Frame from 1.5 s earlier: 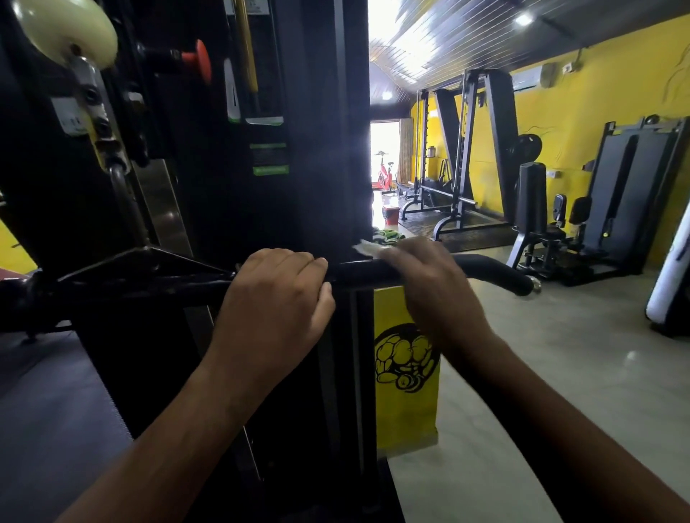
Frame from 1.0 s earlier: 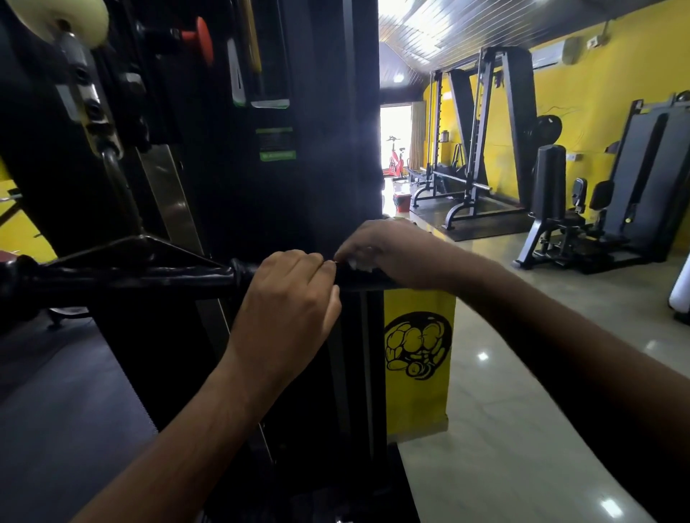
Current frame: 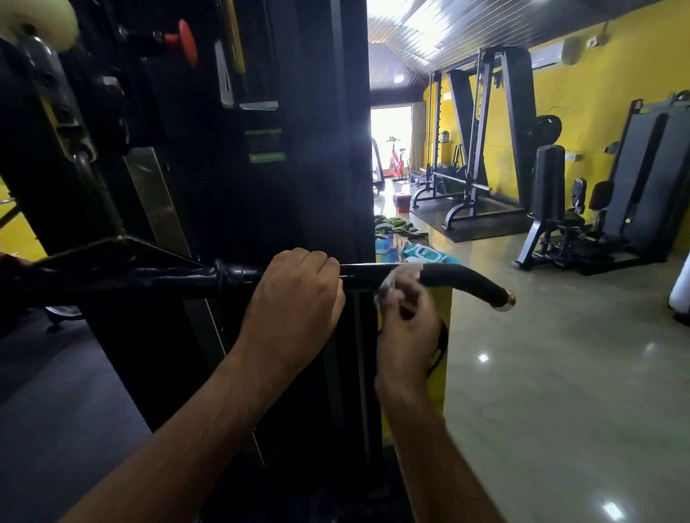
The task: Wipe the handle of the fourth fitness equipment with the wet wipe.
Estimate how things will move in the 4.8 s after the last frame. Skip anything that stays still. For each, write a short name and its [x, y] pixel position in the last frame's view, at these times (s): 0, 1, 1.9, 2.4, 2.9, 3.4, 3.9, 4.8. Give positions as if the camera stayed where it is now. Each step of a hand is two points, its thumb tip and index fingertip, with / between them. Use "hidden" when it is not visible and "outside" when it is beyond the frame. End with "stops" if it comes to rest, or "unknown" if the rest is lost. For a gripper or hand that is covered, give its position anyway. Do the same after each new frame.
white wet wipe: [397, 277] [405, 285] [407, 242] [380, 297] [351, 308] [380, 309] [415, 296] [397, 310]
black lat pulldown bar: [226, 279] [232, 281] [237, 288] [236, 302] [238, 312] [258, 311] [273, 302] [271, 294]
left hand: [335, 276]/[327, 270] [334, 279]/[333, 253] [341, 295]/[333, 266] [344, 318]/[337, 294] [333, 328]/[325, 309] [351, 321]/[336, 306] [362, 308]/[348, 291] [354, 293]/[345, 273]
right hand: [395, 291]/[395, 279] [403, 277]/[404, 273] [409, 272]/[398, 256] [390, 284]/[382, 289] [368, 304]/[361, 313] [399, 303]/[391, 313] [420, 311]/[421, 293] [389, 308]/[397, 294]

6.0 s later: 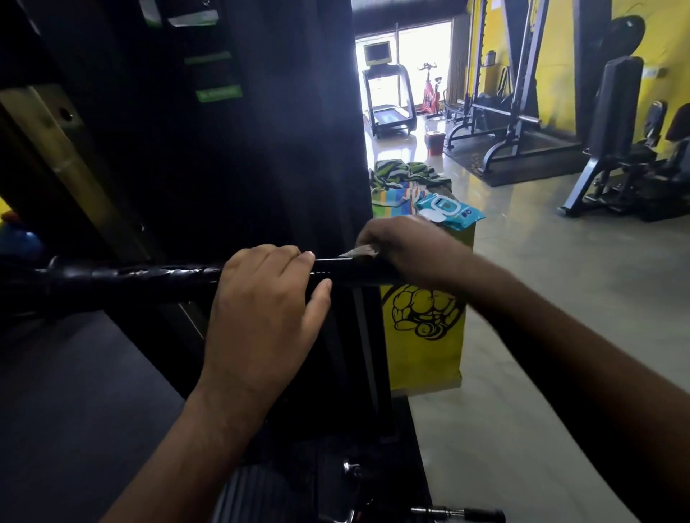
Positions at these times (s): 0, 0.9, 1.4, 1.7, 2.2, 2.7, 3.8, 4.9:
white wet wipe: [361, 251] [369, 265] [417, 303] [381, 316] [426, 286] [423, 260] hidden [422, 312]
black lat pulldown bar: [199, 283] [233, 287] [253, 292] [249, 296] [259, 287] [261, 293] [286, 307] [286, 293]
left hand: [320, 281]/[300, 257] [350, 287]/[335, 264] [366, 290]/[354, 274] [365, 292]/[355, 275] [373, 287]/[365, 264] [375, 294]/[363, 269] [398, 301]/[383, 286] [391, 292]/[380, 278]
right hand: [382, 249]/[358, 252] [391, 266]/[371, 256] [394, 316]/[397, 304] [374, 308]/[363, 286] [398, 302]/[405, 297] [437, 288]/[430, 261] [423, 291]/[413, 293] [407, 308]/[403, 296]

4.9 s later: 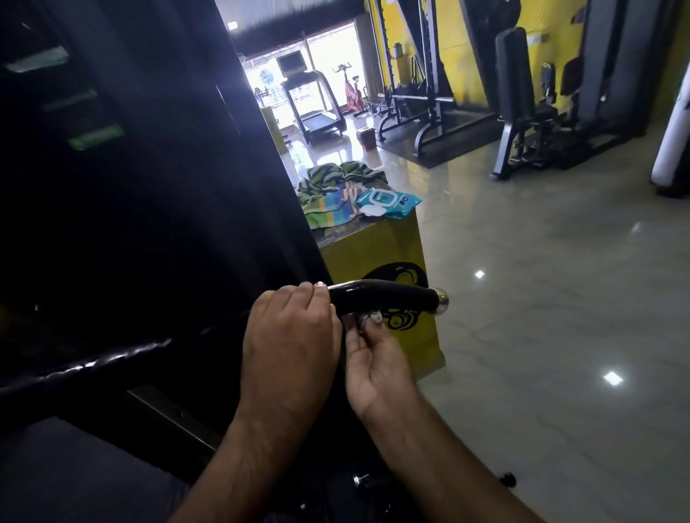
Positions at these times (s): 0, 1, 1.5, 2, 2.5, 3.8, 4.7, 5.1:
white wet wipe: [369, 318] [379, 271] [383, 279] [385, 286] [388, 292] [416, 318] [370, 333] [387, 336]
black lat pulldown bar: [210, 343] [232, 330] [217, 364] [220, 374] [244, 355] [264, 340] [246, 376] [255, 376]
left hand: [325, 309]/[314, 297] [342, 299]/[329, 276] [343, 328]/[334, 307] [345, 342]/[339, 331] [365, 321]/[351, 312] [366, 319]/[356, 300] [360, 357]/[355, 339] [370, 360]/[361, 349]
right hand: [353, 318]/[347, 307] [406, 272]/[394, 258] [355, 310]/[342, 304] [353, 319]/[343, 329] [392, 286]/[386, 279] [420, 310]/[418, 305] [380, 331]/[370, 338] [392, 345]/[381, 351]

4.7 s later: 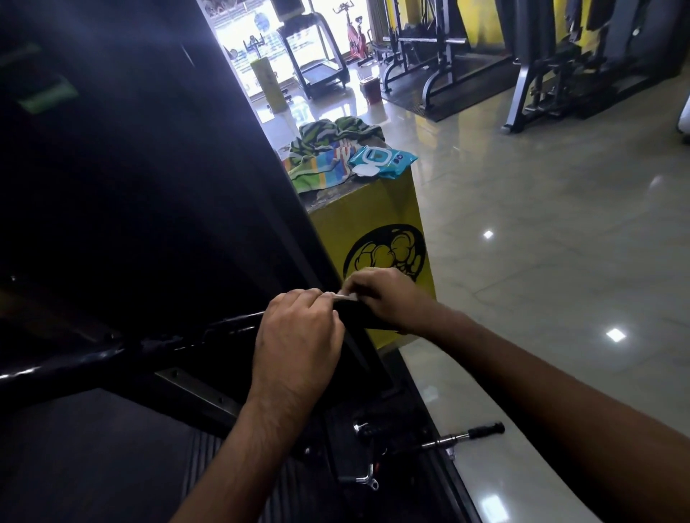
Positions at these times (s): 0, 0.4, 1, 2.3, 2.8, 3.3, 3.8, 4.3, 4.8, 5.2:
white wet wipe: [345, 295] [362, 298] [389, 301] hidden [358, 324] [373, 321] [347, 304] [363, 310] [401, 348] [372, 334]
black lat pulldown bar: [216, 339] [225, 338] [242, 333] [240, 322] [241, 334] [226, 335] [229, 338] [230, 343] [232, 338] [215, 332]
left hand: [331, 320]/[326, 302] [340, 322]/[333, 311] [351, 312]/[343, 313] [342, 311]/[337, 294] [335, 319]/[335, 317] [328, 322]/[326, 316] [329, 322]/[328, 310] [341, 329]/[337, 315] [350, 321]/[346, 321] [345, 328]/[343, 300]
right hand: [356, 294]/[345, 300] [369, 307]/[359, 313] [387, 310]/[388, 295] [354, 318]/[347, 308] [368, 327]/[367, 320] [375, 328]/[369, 324] [348, 301]/[339, 307] [365, 315]/[358, 323] [406, 346]/[404, 334] [363, 336]/[359, 321]

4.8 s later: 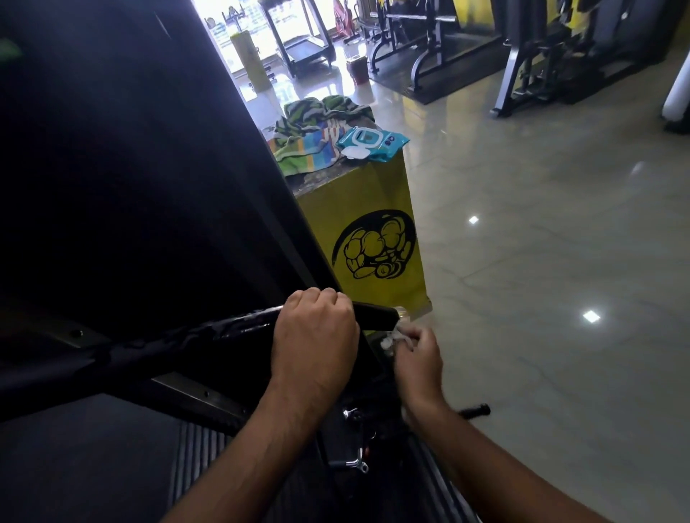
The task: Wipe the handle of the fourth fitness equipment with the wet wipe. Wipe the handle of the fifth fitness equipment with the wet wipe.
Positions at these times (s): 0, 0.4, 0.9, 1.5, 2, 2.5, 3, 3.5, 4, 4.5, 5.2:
white wet wipe: [397, 340] [366, 327] [395, 283] [574, 195] [576, 110] [487, 62] [414, 39] [344, 51] [287, 52] [245, 33] [209, 24]
black lat pulldown bar: [216, 336] [197, 330] [205, 316] [352, 205] hidden hidden hidden hidden hidden hidden hidden
left hand: [344, 315]/[340, 315] [340, 323]/[337, 292] [349, 294]/[348, 292] [539, 217]/[537, 226] [538, 133]/[526, 133] [464, 75]/[456, 77] [400, 53]/[396, 57] [338, 58]/[334, 61] [289, 53]/[285, 55] [248, 22]/[241, 21] [220, 15]/[214, 10]
right hand: [402, 337]/[400, 326] [357, 329]/[353, 313] [398, 289]/[397, 280] [582, 209]/[586, 195] [570, 110]/[576, 107] [489, 56]/[489, 51] [415, 35]/[413, 33] [343, 48]/[342, 45] [287, 50]/[284, 52] [244, 31]/[241, 28] [208, 26]/[207, 22]

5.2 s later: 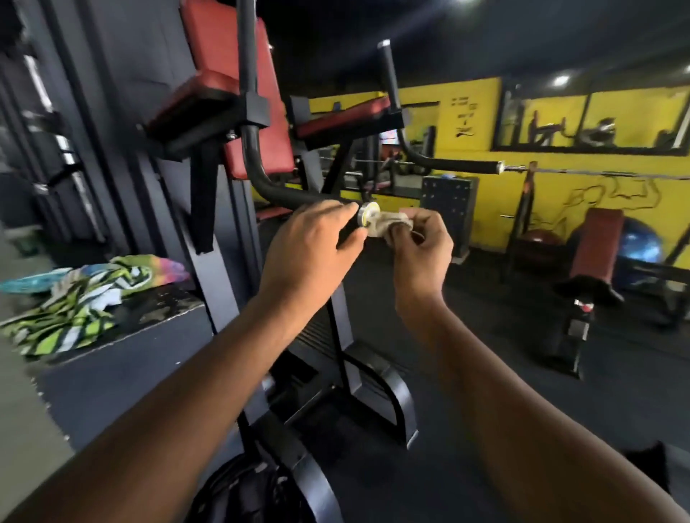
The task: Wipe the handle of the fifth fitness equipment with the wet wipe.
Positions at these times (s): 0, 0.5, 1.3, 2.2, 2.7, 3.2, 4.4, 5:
white wet wipe: [388, 223] [368, 194] [340, 209] [350, 203] [350, 237] [339, 227] [343, 202] [311, 203]
left hand: [365, 226]/[353, 199] [377, 205]/[362, 202] [378, 210]/[367, 201] [373, 210]/[362, 204] [375, 211]/[361, 201] [378, 211]/[363, 201] [376, 212]/[363, 199] [375, 210]/[359, 202]
right hand: [399, 228]/[399, 217] [376, 201]/[366, 193] [342, 204]/[335, 186] [354, 213]/[349, 202] [351, 230]/[337, 215] [341, 224]/[328, 219] [336, 195]/[350, 204] [306, 191]/[311, 206]

